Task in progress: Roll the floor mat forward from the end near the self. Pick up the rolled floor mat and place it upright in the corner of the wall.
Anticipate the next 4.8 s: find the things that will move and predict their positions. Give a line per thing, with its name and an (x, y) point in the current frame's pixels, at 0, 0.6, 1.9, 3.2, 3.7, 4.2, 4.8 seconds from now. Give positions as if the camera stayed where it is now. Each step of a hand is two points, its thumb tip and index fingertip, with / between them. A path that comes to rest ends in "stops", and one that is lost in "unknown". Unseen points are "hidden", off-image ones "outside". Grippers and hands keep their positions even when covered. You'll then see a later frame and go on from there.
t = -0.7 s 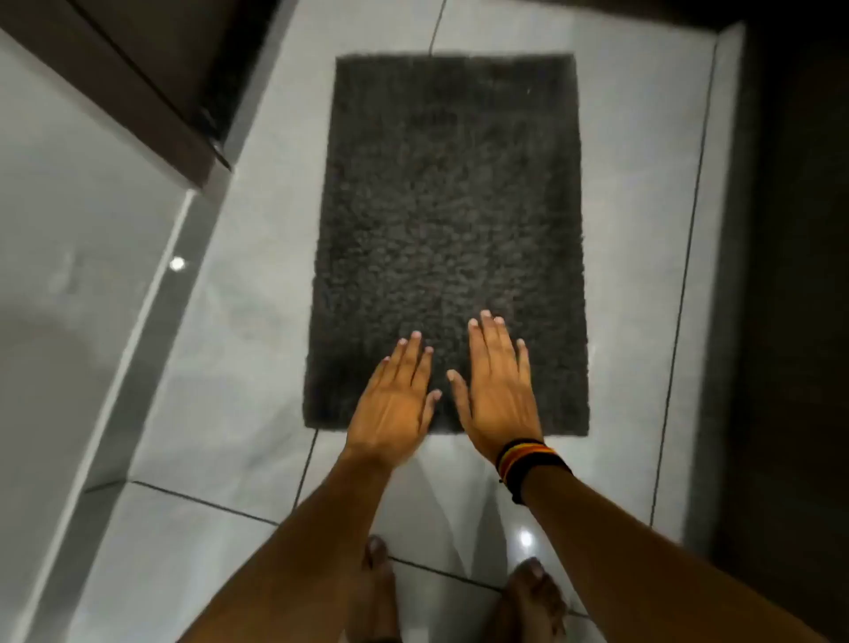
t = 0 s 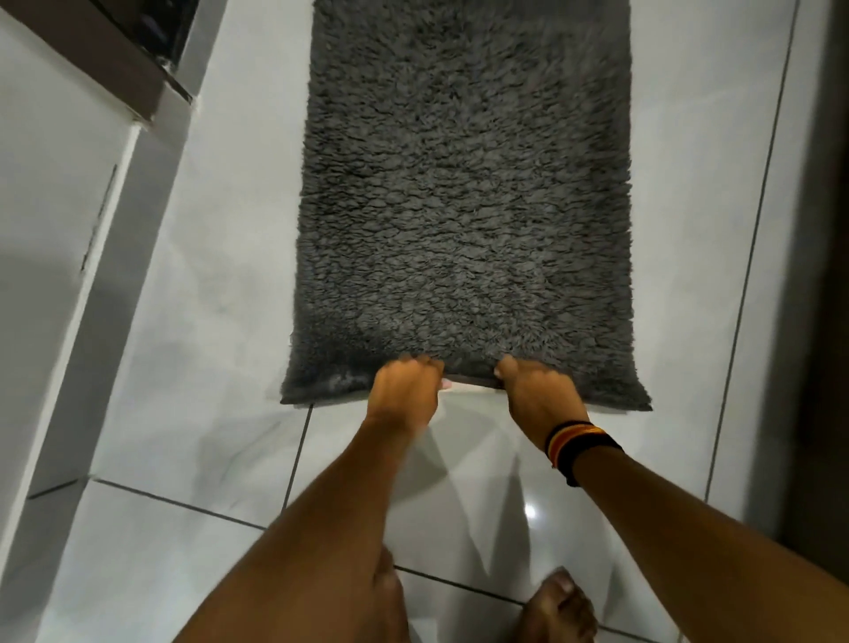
dark gray shaggy floor mat with cream backing: (467, 192) (458, 164) (466, 69) outside outside outside outside
left hand: (441, 376)/(432, 372) (425, 397)/(405, 352) (419, 240)/(429, 184) (433, 15)/outside outside outside outside
right hand: (508, 377)/(506, 370) (510, 358)/(497, 344) (507, 280)/(511, 222) (469, 59)/(491, 10) outside outside outside

